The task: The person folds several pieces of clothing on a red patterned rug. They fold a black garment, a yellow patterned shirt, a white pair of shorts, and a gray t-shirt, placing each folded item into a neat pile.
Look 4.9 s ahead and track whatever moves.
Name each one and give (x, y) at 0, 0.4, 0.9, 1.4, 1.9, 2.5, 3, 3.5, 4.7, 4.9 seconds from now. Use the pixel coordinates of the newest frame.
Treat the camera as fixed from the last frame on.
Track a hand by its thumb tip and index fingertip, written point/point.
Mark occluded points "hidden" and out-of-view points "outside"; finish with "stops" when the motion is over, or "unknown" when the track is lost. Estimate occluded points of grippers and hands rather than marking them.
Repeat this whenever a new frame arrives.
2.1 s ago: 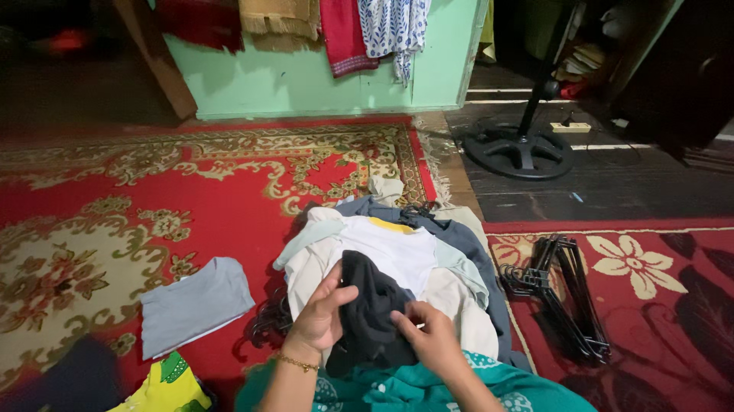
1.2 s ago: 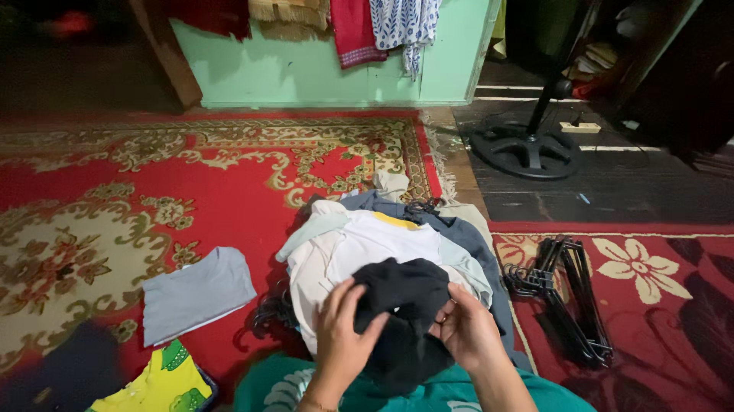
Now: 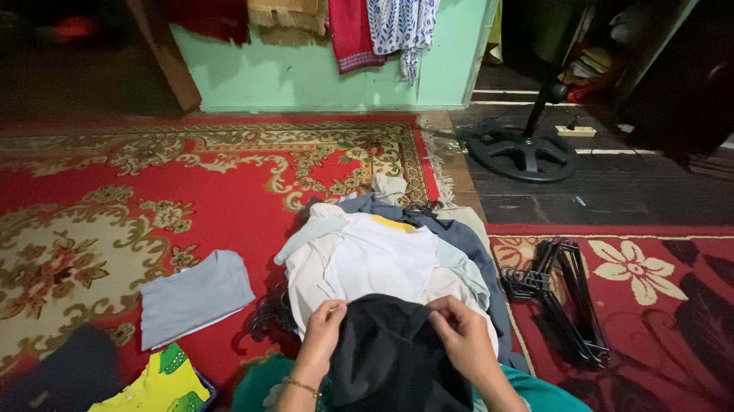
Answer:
black shorts with print: (393, 349) (406, 346) (399, 310) (391, 345) (387, 351) (390, 350) (380, 316) (408, 322) (402, 294) (386, 257)
left hand: (343, 300)/(346, 298) (396, 330)/(385, 336) (343, 294)/(357, 293) (370, 311)/(379, 310) (354, 317)/(340, 311) (366, 314)/(374, 320) (327, 251)/(335, 246) (401, 271)/(390, 264) (318, 216)/(315, 207) (320, 180)/(321, 172)
right hand: (430, 316)/(430, 313) (429, 308)/(426, 307) (460, 302)/(463, 291) (405, 328)/(406, 314) (422, 334)/(425, 328) (415, 338)/(416, 338) (443, 357)/(431, 344) (439, 273)/(429, 257) (483, 224)/(493, 206) (467, 193)/(466, 181)

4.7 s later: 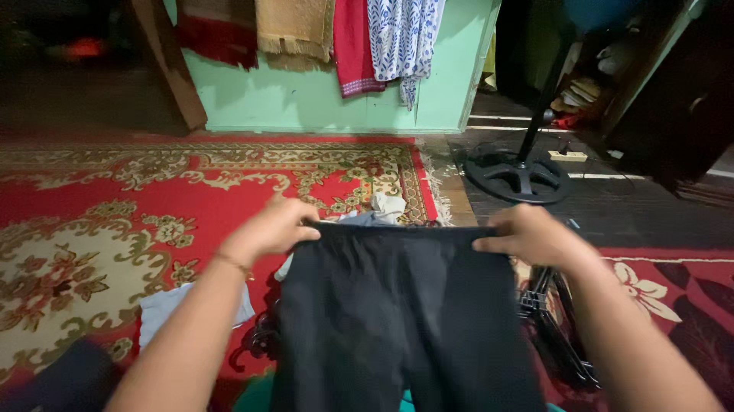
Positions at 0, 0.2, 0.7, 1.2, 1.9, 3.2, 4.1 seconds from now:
black shorts with print: (401, 315) (385, 278) (379, 263) (382, 295) (381, 288) (414, 301) (394, 313)
left hand: (321, 236)/(318, 227) (324, 202)/(325, 194) (327, 309)/(335, 307) (355, 359)/(354, 345) (353, 329)/(362, 321) (370, 275)/(385, 274) (349, 234)/(348, 216)
right hand: (479, 247)/(489, 230) (464, 217)/(463, 206) (453, 306)/(441, 297) (421, 353)/(416, 340) (426, 341)/(415, 323) (444, 240)/(441, 223) (457, 247)/(452, 242)

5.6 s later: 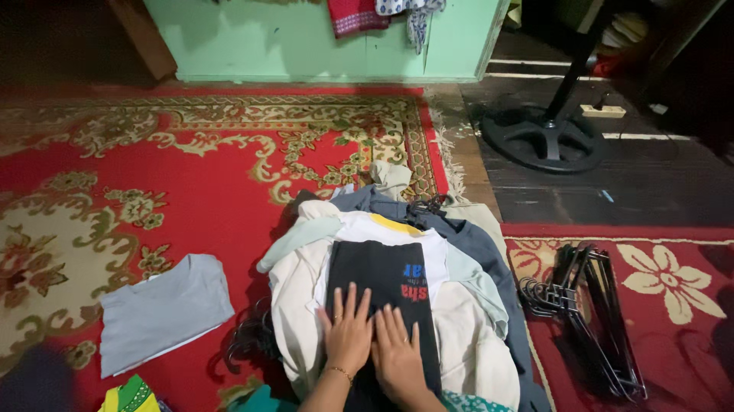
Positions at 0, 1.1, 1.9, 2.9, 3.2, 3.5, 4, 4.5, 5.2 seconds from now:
black shorts with print: (382, 303) (381, 308) (375, 305) (374, 302) (374, 324) (374, 312) (374, 300) (370, 311) (371, 309)
left hand: (371, 320)/(365, 292) (383, 312)/(362, 282) (343, 270)/(329, 262) (313, 344)/(338, 343) (321, 400)/(339, 401) (332, 354)/(337, 338) (330, 307)/(324, 310) (327, 313)/(318, 315) (323, 321)/(326, 291)
right hand: (376, 346)/(386, 314) (395, 368)/(392, 345) (406, 284)/(418, 277) (451, 343)/(417, 331) (443, 386)/(422, 375) (434, 341)/(427, 334) (423, 300)/(427, 308) (404, 310)/(420, 282) (399, 313)/(411, 288)

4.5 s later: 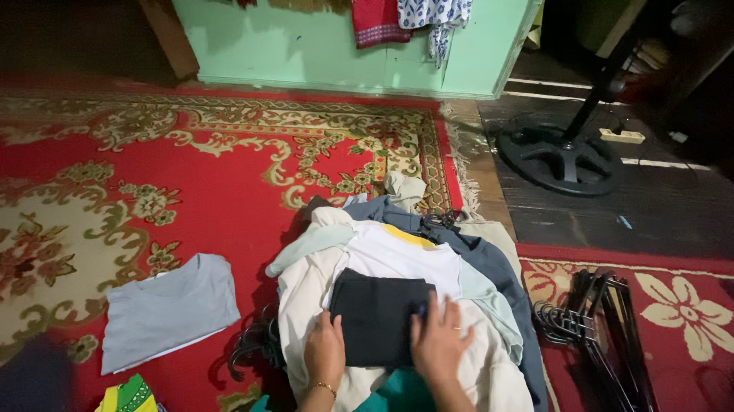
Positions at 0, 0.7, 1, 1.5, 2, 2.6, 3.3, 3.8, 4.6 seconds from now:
black shorts with print: (381, 319) (381, 317) (374, 313) (383, 317) (388, 315) (383, 320) (384, 317) (396, 316) (391, 314)
left hand: (337, 318)/(327, 319) (333, 326)/(337, 296) (407, 317)/(406, 294) (362, 309)/(357, 283) (349, 308)/(345, 281) (351, 307)/(345, 281) (364, 307)/(356, 279) (354, 312)/(348, 282) (341, 332)/(326, 317)
right hand: (416, 321)/(434, 294) (410, 324)/(423, 298) (412, 325)/(423, 298) (408, 325)/(421, 300) (339, 320)/(352, 289) (407, 316)/(424, 292) (406, 314)/(422, 291) (338, 325)/(351, 290) (358, 355)/(370, 303)

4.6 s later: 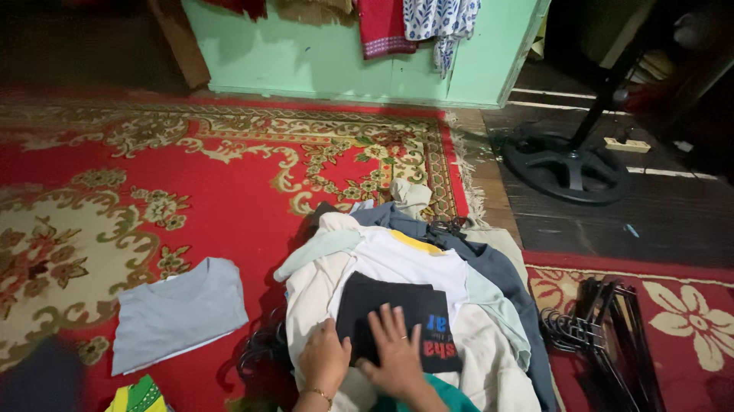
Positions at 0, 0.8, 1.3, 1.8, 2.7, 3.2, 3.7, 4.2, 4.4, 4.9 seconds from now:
black shorts with print: (397, 323) (406, 268) (394, 316) (395, 316) (390, 315) (395, 322) (390, 320) (380, 325) (354, 327) (140, 353)
left hand: (346, 341)/(332, 326) (363, 309)/(370, 307) (358, 334)/(350, 302) (383, 348)/(373, 317) (403, 331)/(399, 300) (385, 322)/(370, 293) (362, 345)/(348, 328) (340, 325)/(339, 322) (298, 321)/(295, 314) outside/(27, 386)
right hand: (364, 365)/(375, 312) (452, 263)/(438, 252) (440, 322)/(450, 310) (382, 340)/(391, 308) (411, 323)/(425, 298) (410, 323)/(425, 301) (418, 343)/(438, 327) (409, 353)/(415, 353) (391, 340)/(397, 348) (217, 346)/(210, 327)

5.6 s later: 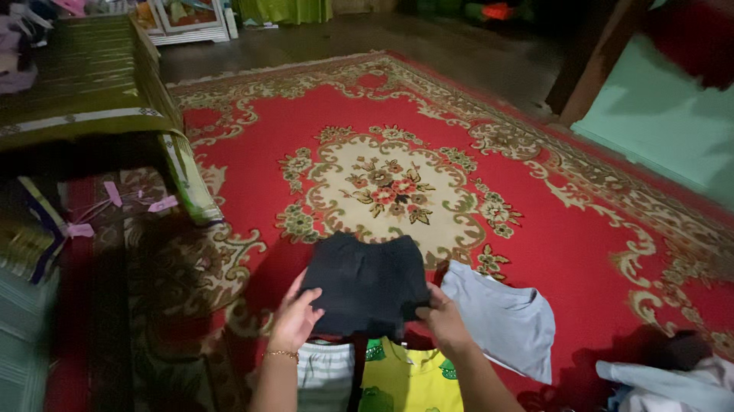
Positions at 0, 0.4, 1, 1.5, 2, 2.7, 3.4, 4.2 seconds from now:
black shorts with print: (364, 285) (359, 297) (357, 296) (387, 272) stops
white shirt with yellow collar: (677, 383) (677, 383) (677, 383) (677, 383) outside outside outside outside
left hand: (317, 295)/(312, 271) (311, 319)/(306, 308) (315, 323)/(306, 320) (454, 341)/(447, 326) outside outside outside outside
right hand: (418, 314)/(413, 279) (408, 335)/(402, 317) (413, 345)/(406, 327) (491, 367)/(487, 352) outside outside outside outside

